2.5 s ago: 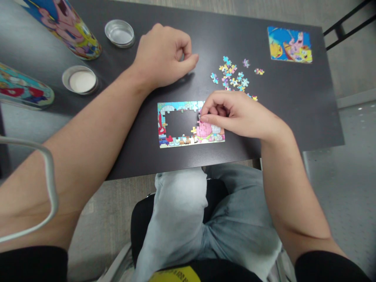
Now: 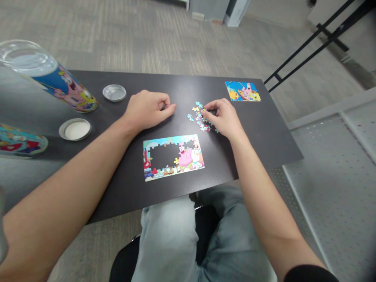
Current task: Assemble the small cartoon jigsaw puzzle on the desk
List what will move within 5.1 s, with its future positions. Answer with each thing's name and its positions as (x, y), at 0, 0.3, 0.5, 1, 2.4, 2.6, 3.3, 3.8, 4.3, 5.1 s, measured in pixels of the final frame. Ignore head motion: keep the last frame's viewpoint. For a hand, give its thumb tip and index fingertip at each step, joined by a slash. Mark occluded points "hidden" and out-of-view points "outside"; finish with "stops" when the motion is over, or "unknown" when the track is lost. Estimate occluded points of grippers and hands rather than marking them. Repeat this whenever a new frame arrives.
yellow jigsaw piece: (202, 112) (203, 113) (201, 114) (177, 155) stops
right hand: (202, 114)/(204, 111) (203, 116)/(205, 111) (198, 117)/(201, 114) (172, 158)/(178, 155) (176, 155)/(180, 153) (176, 157)/(180, 154) (207, 114)/(211, 113) (193, 131)/(201, 125) (194, 130)/(197, 125) (197, 131)/(196, 125)

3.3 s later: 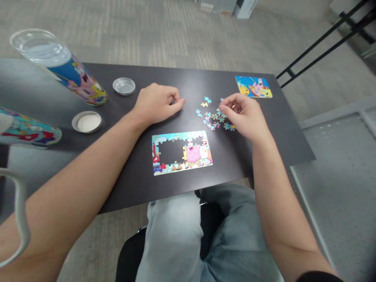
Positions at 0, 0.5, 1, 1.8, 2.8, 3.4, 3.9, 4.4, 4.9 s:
purple and blue jigsaw piece: hidden hidden hidden hidden hidden hidden (201, 124) (200, 126) (182, 139)
right hand: (215, 109)/(219, 108) (200, 127)/(209, 121) (201, 126)/(205, 121) (204, 127)/(204, 120) (198, 131)/(204, 123) (200, 131)/(203, 124) (196, 130)/(198, 124) (196, 130)/(195, 121) (180, 141)/(183, 139)

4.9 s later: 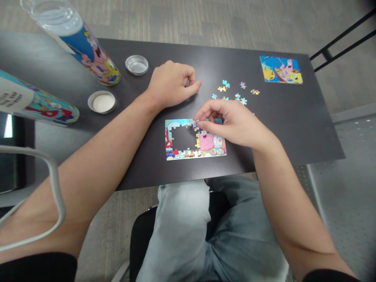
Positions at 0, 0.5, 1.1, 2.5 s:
right hand: (194, 127)/(196, 125) (194, 130)/(192, 128) (193, 136)/(195, 126) (196, 135)/(196, 129)

